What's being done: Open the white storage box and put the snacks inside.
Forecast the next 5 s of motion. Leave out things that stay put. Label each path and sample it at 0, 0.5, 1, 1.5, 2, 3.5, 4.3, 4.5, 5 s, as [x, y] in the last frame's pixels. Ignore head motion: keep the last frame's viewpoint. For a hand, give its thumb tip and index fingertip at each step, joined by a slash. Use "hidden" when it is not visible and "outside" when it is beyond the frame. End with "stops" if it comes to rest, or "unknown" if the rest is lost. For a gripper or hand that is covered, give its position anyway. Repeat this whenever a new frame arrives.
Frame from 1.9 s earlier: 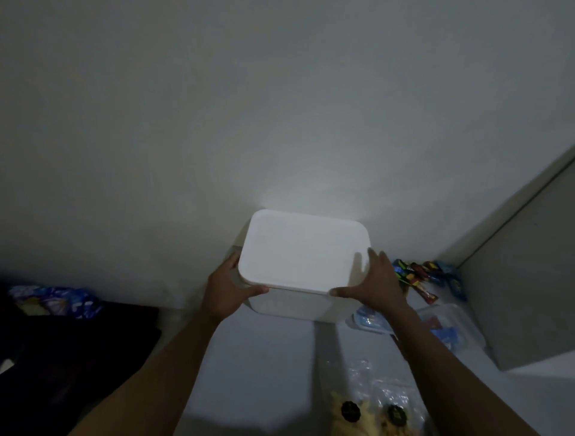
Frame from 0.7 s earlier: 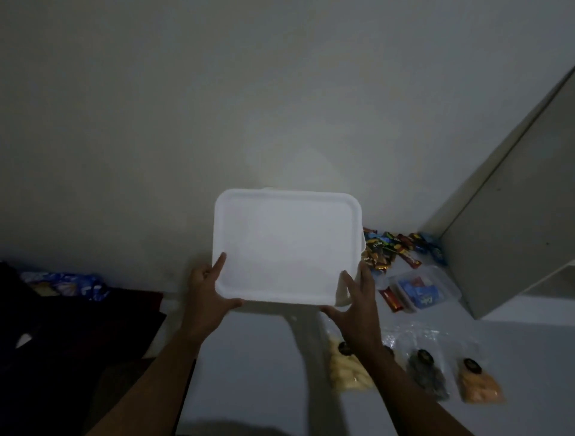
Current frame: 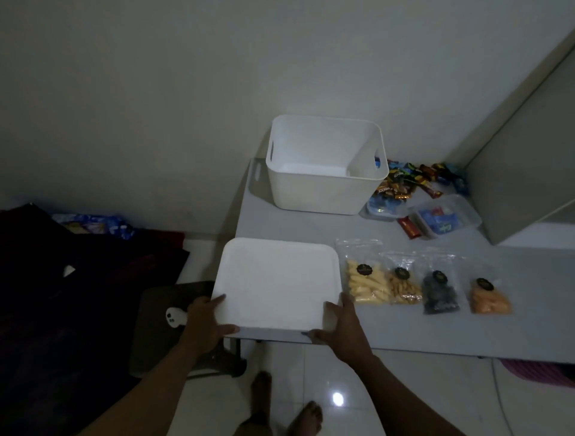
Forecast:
white box lid: [279, 283] [279, 276] [290, 268] stops
clear bag of yellow snacks: [366, 277] [366, 277] [366, 277] [366, 277] [356, 256] [328, 142] [345, 161] [352, 158] [344, 163]
clear bag of brown snacks: [403, 280] [403, 280] [403, 280] [403, 280] [398, 275] [351, 146] [361, 142] [375, 133] [398, 152]
left hand: [238, 329]/[221, 297] [243, 313]/[226, 298] [307, 279]/[295, 257] [403, 279]/[379, 244] [380, 273]/[388, 238] [340, 136]/[334, 133] [351, 166]/[352, 152] [352, 160]/[354, 145] [446, 173]/[442, 162]
right hand: [305, 335]/[325, 304] [315, 322]/[315, 317] [360, 288]/[366, 279] [409, 279]/[414, 272] [410, 272]/[410, 258] [360, 138]/[360, 145] [365, 137]/[365, 142] [381, 133]/[379, 136] [459, 198]/[456, 198]

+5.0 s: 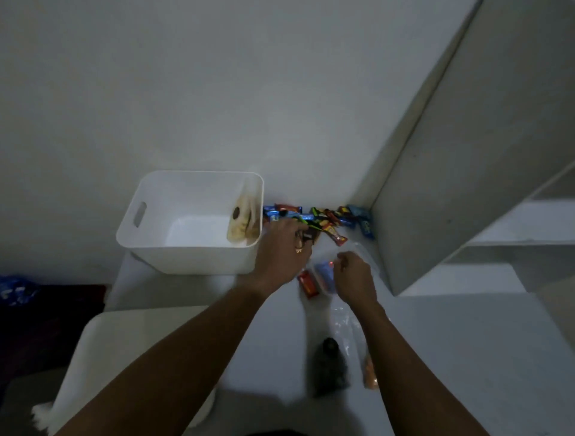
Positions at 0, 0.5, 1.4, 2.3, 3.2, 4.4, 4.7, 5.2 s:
clear bag of dark snacks: [330, 360] [334, 344] [313, 331] [208, 216] [220, 234] [234, 242] stops
clear bag of orange snacks: [369, 369] [384, 361] [364, 297] [223, 202] [230, 237] [252, 231] hidden hidden
left hand: [308, 241]/[305, 229] [367, 374]/[345, 336] [313, 322]/[307, 294] [203, 188]/[202, 188] [222, 219]/[225, 226] [240, 218]/[232, 184] [278, 171]/[269, 151] [303, 268]/[289, 252]
right hand: [335, 262]/[336, 259] [377, 382]/[388, 337] [350, 321]/[359, 282] [244, 185]/[246, 195] [228, 233]/[236, 231] [264, 213]/[273, 206] [317, 237]/[325, 233] [351, 282]/[357, 299]

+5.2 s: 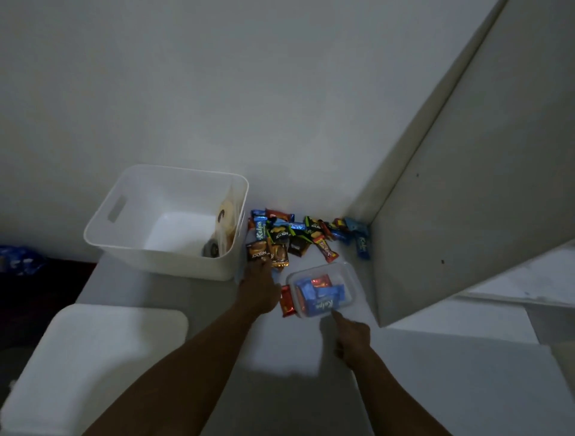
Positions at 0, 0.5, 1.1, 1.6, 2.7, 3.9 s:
clear tub with blue and red packets: [322, 290] [327, 285] [329, 274] [335, 266] [228, 337] [158, 201]
clear tub with blue packets: [265, 274] [270, 285] [278, 263] [258, 295] [235, 339] [172, 210]
left hand: [280, 285]/[269, 264] [278, 291]/[258, 267] [281, 271]/[274, 263] [251, 303]/[247, 292] [224, 360]/[222, 321] [146, 221]/[152, 180]
right hand: [329, 307]/[334, 326] [331, 302]/[332, 310] [337, 286]/[343, 287] [350, 282]/[356, 279] [242, 341]/[263, 313] [142, 225]/[177, 182]

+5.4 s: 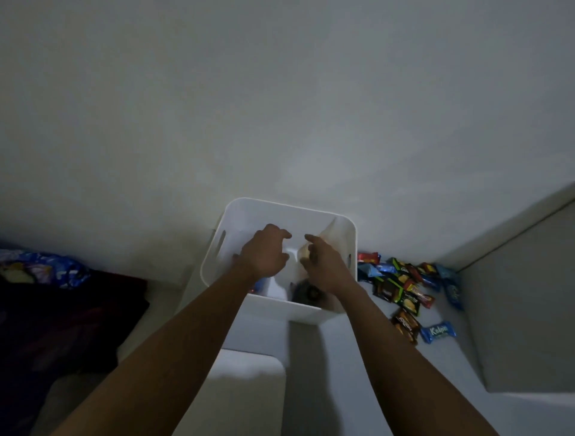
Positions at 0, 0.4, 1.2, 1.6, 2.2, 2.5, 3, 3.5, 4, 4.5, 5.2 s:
bunch of mostly blue and brown snack packets: [377, 272] [377, 272] [381, 270] [373, 277] [371, 282] [372, 283] [379, 285] [374, 250] [287, 262] [296, 264] [287, 284]
bunch of mostly red and brown snack packets: [407, 316] [407, 316] [415, 308] [402, 293] [395, 290] [397, 289] [419, 286] [403, 220] [297, 228] [305, 248] [295, 253]
left hand: [288, 254]/[288, 232] [409, 278]/[409, 252] [400, 295]/[370, 257] [389, 285]/[374, 268] [389, 299]/[372, 284] [384, 290]/[374, 287] [385, 299]/[387, 286] [395, 253]/[388, 253] [307, 273]/[296, 271] [329, 266]/[298, 242] [422, 317]/[399, 257]
right hand: [303, 257]/[307, 234] [420, 291]/[423, 276] [399, 329]/[431, 293] [394, 302]/[402, 280] [397, 299]/[401, 278] [401, 301]/[404, 280] [422, 290]/[429, 272] [414, 238]/[415, 220] [308, 244]/[312, 247] [324, 208]/[320, 224] [437, 278]/[446, 276]

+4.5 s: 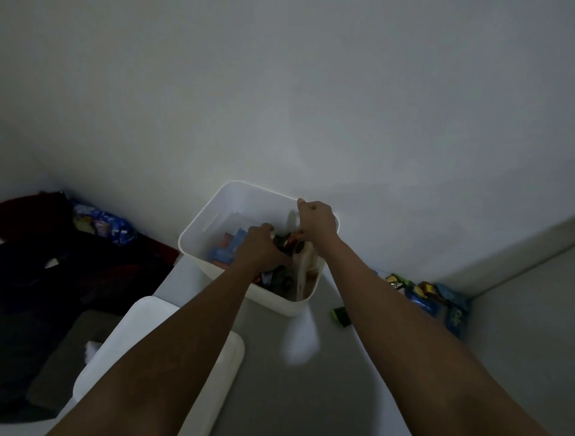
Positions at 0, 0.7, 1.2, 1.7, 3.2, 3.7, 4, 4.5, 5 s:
bunch of mostly blue and brown snack packets: [277, 252] [260, 271] stops
bunch of black-green and blue snack packets: [368, 296] [368, 296] [368, 296] [367, 289] [371, 294] [373, 292] [373, 288] [384, 290] [305, 217]
bunch of multicolored snack packets: [438, 299] [438, 299] [438, 299] [417, 298] [404, 304] [401, 299] [405, 296] [430, 312] [370, 221]
left hand: [294, 255]/[273, 228] [387, 331]/[381, 264] [368, 332]/[354, 280] [389, 316]/[378, 271] [389, 303]/[380, 288] [384, 292]/[374, 285] [384, 287]/[371, 285] [395, 288]/[381, 290] [313, 214]/[303, 220]
right hand: [300, 197]/[297, 213] [419, 295]/[437, 296] [407, 331]/[452, 316] [403, 302]/[439, 288] [390, 310]/[400, 286] [396, 300]/[407, 286] [400, 297]/[410, 285] [420, 303]/[429, 301] [352, 217]/[364, 209]

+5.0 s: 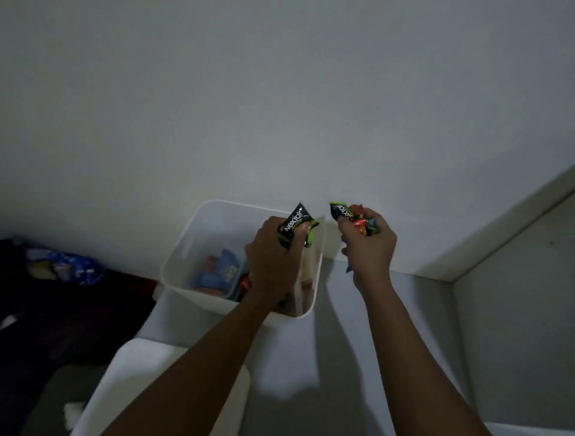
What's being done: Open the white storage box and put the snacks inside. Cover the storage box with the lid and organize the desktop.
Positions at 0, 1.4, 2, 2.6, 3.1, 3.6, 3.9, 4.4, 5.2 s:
white box lid: [144, 391] [144, 391] [170, 410] [186, 425] [223, 340] [248, 261] [252, 251] [257, 251] [257, 253]
bunch of black-green and blue snack packets: [295, 227] [240, 269] [240, 269] [240, 269] hidden hidden hidden hidden hidden
bunch of multicolored snack packets: [357, 221] [267, 259] [267, 259] [267, 259] hidden hidden hidden hidden hidden
left hand: [304, 223]/[293, 231] [208, 263]/[209, 250] outside/[99, 394] outside/[107, 412] [143, 378]/[133, 332] [185, 278]/[177, 250] [192, 259]/[185, 241] [206, 245]/[195, 222] [213, 241]/[197, 214]
right hand: [341, 219]/[351, 210] [239, 249]/[242, 251] outside outside [235, 414]/[285, 385] [261, 298]/[301, 282] [271, 274]/[305, 265] [279, 259]/[309, 246] [282, 257]/[309, 245]

